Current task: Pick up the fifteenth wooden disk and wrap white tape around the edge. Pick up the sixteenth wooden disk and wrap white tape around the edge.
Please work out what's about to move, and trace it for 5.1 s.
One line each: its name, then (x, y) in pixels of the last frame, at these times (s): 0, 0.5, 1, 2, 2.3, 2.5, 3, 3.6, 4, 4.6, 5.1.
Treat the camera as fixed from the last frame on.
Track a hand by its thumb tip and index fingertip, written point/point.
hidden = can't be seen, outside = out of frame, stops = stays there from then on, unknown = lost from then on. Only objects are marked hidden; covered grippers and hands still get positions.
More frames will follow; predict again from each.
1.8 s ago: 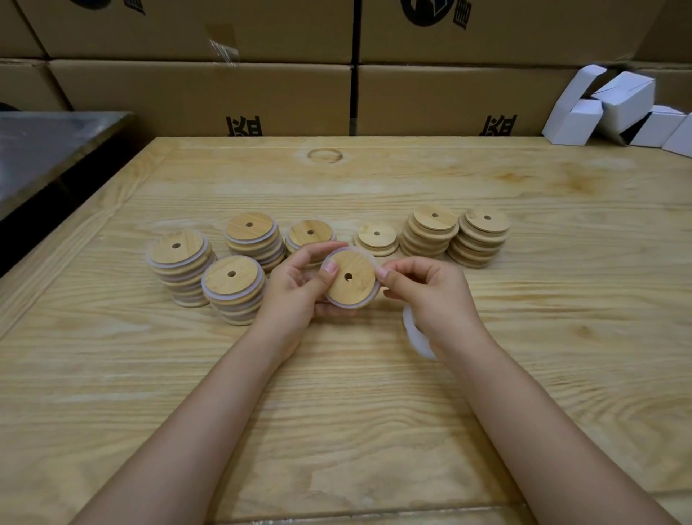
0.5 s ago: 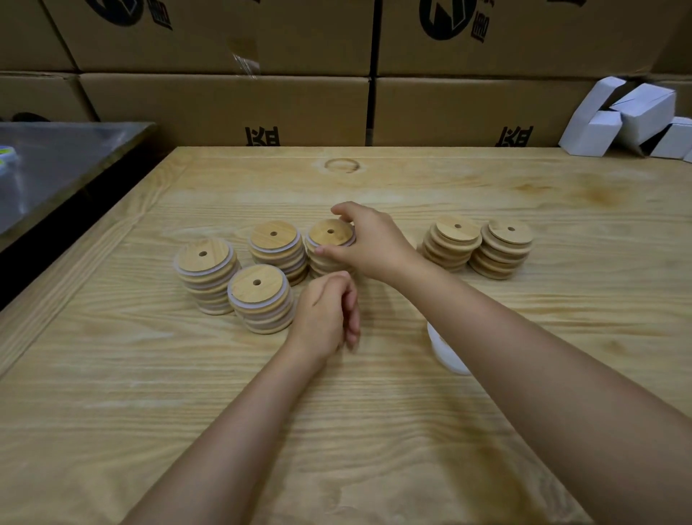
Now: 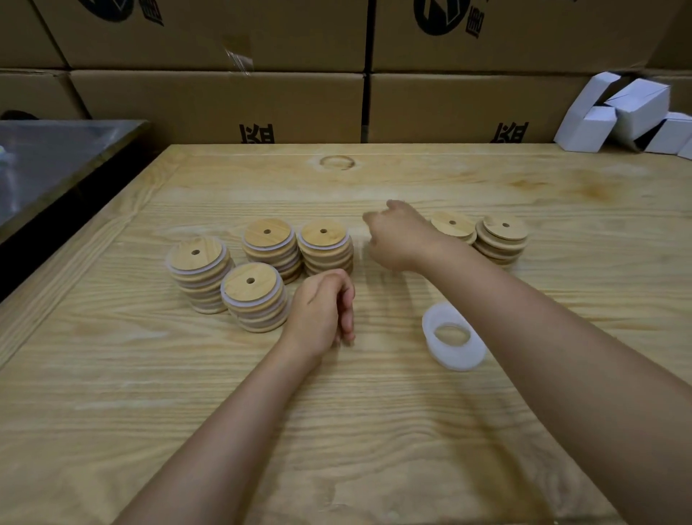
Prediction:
pale wooden disk: hidden (371, 275) (379, 291) (358, 286) (358, 287) (360, 287) (375, 295) (382, 299) (384, 300) (387, 295) (383, 288)
white translucent ring: hidden hidden hidden (453, 334) (454, 331) (451, 316) (401, 299) (383, 297) (385, 300) (387, 298) (384, 291)
left hand: (340, 276)/(348, 302) (338, 281)/(353, 304) (351, 271)/(360, 295) (362, 273)/(361, 264) (362, 273)/(361, 264) (363, 274)/(360, 259) (366, 274)/(381, 261) (381, 281)/(375, 281) (371, 281)/(361, 286) (368, 289)/(363, 286) (364, 290)/(373, 275)
right hand: (377, 236)/(371, 227) (376, 259)/(384, 272) (374, 303)/(370, 247) (447, 317)/(429, 302) (452, 298)/(442, 294) (451, 288)/(451, 287) (415, 285)/(417, 286) (401, 281)/(401, 281) (404, 282)/(403, 285) (409, 285)/(409, 287) (403, 282)/(409, 284)

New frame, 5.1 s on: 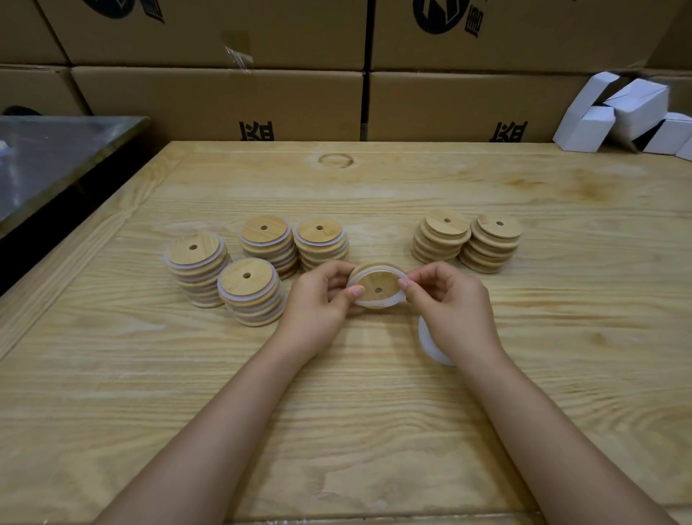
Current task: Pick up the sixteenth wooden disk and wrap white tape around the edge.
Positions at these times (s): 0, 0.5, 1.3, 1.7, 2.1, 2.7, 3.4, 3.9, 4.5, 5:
pale wooden disk: (377, 285) (374, 277) (373, 284) (372, 283) (376, 283) (370, 285) (377, 280) (368, 278) (367, 271) (360, 269)
white translucent ring: (377, 288) (374, 279) (373, 288) (373, 288) (377, 286) (371, 286) (379, 281) (372, 279) (367, 273) (365, 274)
left hand: (359, 287)/(367, 272) (353, 278)/(361, 267) (372, 280)/(373, 269) (365, 279)/(371, 268) (369, 279)/(366, 266) (358, 273)/(358, 271) (372, 283)/(355, 272) (355, 275)/(348, 265) (356, 265)/(355, 259) (347, 261)/(353, 263)
right hand: (397, 279)/(402, 281) (399, 273)/(401, 276) (394, 280)/(396, 279) (395, 278)/(399, 279) (397, 278)/(402, 280) (398, 277)/(398, 284) (397, 274)/(406, 280) (399, 276)/(405, 282) (385, 279)/(388, 294) (386, 283)/(391, 292)

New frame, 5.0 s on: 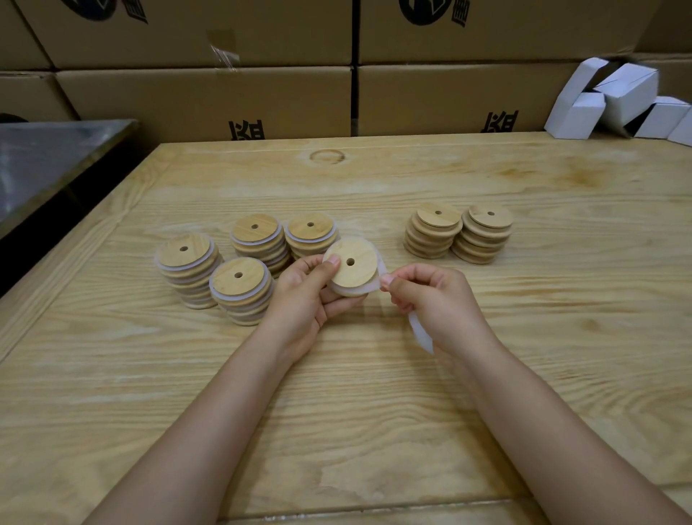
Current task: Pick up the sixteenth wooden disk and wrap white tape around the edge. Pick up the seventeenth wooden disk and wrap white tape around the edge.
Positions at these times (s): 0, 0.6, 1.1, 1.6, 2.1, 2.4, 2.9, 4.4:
pale wooden disk: (351, 264) (363, 275) (294, 265) (234, 267) (239, 267) (238, 268) (232, 268) (232, 268)
white translucent ring: (356, 268) (363, 277) (292, 268) (234, 271) (239, 271) (239, 271) (233, 271) (233, 271)
wooden disk: (438, 214) (438, 214) (438, 214) (438, 214) (438, 214) (438, 214) (437, 215) (351, 263)
left hand: (339, 257)/(344, 258) (351, 264)/(360, 265) (281, 234)/(291, 234) (208, 247)/(202, 248) (205, 256)/(201, 243) (251, 251)/(239, 248) (325, 267)/(329, 265) (341, 263)/(350, 259)
right hand: (378, 277)/(383, 286) (374, 275)/(397, 291) (413, 254)/(412, 280) (405, 260)/(402, 283) (405, 262)/(399, 284) (426, 250)/(421, 270) (417, 272)/(431, 223) (407, 288)/(394, 280)

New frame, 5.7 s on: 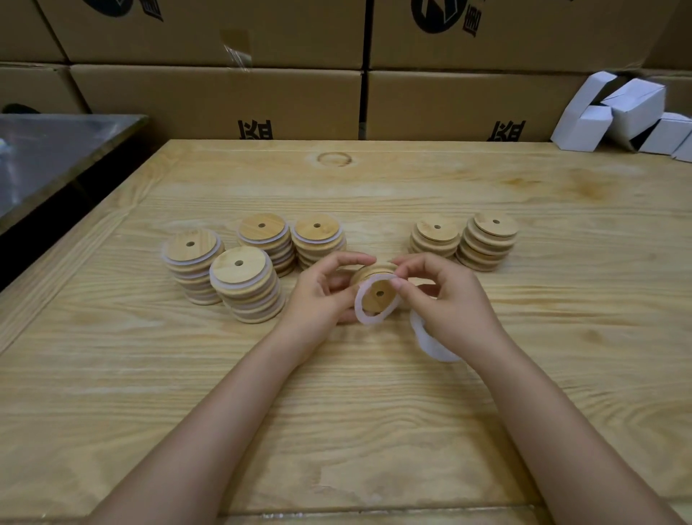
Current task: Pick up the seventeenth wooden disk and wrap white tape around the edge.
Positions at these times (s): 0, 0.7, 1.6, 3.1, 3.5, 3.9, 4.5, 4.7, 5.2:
wooden disk: (376, 288) (375, 290) (376, 281) (365, 280) (359, 276) (372, 289) (364, 284) (361, 282) (361, 287)
white translucent ring: (377, 299) (376, 290) (376, 282) (364, 281) (360, 278) (373, 289) (363, 288) stops
left hand: (371, 285)/(375, 261) (356, 272)/(356, 276) (358, 281)/(347, 279) (358, 272)/(361, 262) (351, 268)/(358, 257) (366, 283)/(365, 270) (359, 279)/(362, 263) (355, 279)/(360, 263) (370, 276)/(364, 266)

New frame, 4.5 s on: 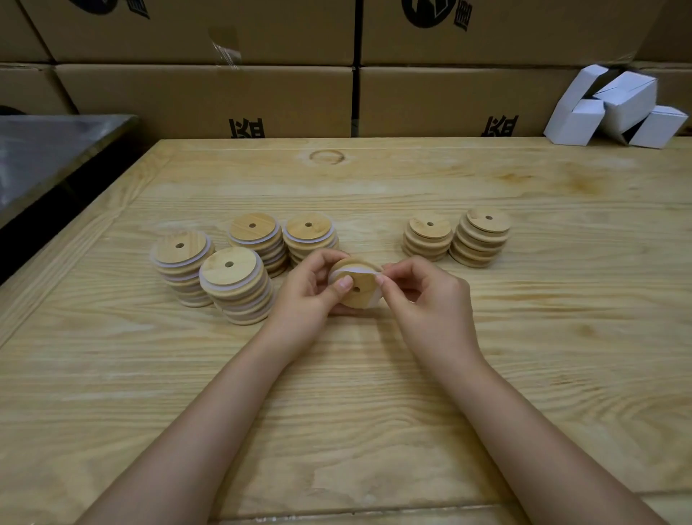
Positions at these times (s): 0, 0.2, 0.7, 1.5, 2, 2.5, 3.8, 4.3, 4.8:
wooden disk: (356, 284) (351, 281) (352, 287) (356, 285) (353, 283) (350, 289) (346, 283) (342, 293) (343, 293)
white translucent ring: (356, 287) (354, 284) (353, 289) (356, 288) (355, 284) (354, 288) (347, 283) (342, 296) (343, 294)
left hand: (351, 279)/(354, 262) (347, 278)/(352, 262) (361, 275)/(356, 265) (357, 279)/(358, 269) (347, 270)/(346, 264) (343, 270)/(350, 264) (339, 258)/(350, 253) (341, 271)/(358, 274) (342, 272)/(357, 272)
right hand: (378, 276)/(378, 278) (374, 276)/(379, 279) (376, 280)/(380, 284) (376, 277)/(376, 275) (379, 275)/(384, 282) (375, 283)/(378, 288) (378, 275)/(376, 275) (371, 285)/(368, 291) (369, 287)/(368, 291)

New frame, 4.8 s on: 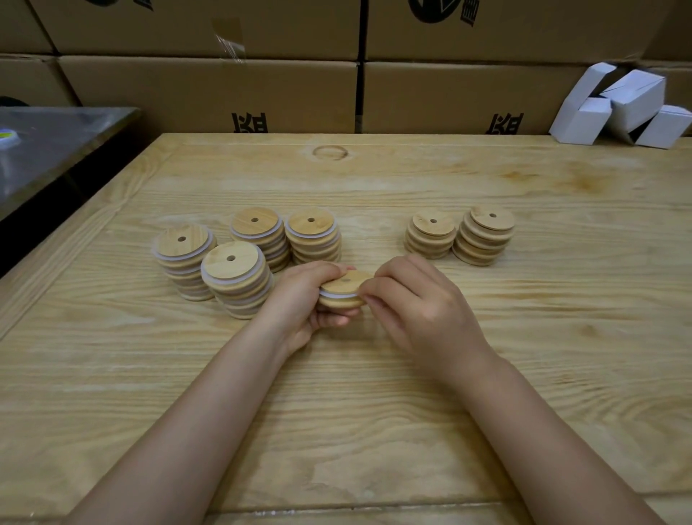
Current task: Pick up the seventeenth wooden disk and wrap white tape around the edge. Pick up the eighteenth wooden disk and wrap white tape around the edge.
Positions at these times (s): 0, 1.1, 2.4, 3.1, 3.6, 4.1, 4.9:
wooden disk: (345, 288) (362, 254) (366, 247) stops
white translucent ring: (345, 290) (364, 256) (366, 254) (366, 254) (366, 254) (366, 254) hidden
wooden disk: (432, 223) (432, 223) (412, 228) (367, 275) (376, 292) (376, 295) (368, 271)
white translucent ring: hidden hidden hidden hidden (436, 325) (435, 323) (414, 261)
left hand: (344, 268)/(359, 269) (346, 279)/(337, 295) (355, 276)/(352, 296) (350, 258)/(360, 248) (362, 274)/(375, 264) (364, 276)/(378, 267) (356, 265)/(361, 247)
right hand: (371, 283)/(370, 287) (378, 245)/(381, 253) (426, 239)/(413, 213) (378, 296)/(367, 265) (446, 302)/(432, 304) (433, 303)/(425, 297) (432, 260)/(434, 258)

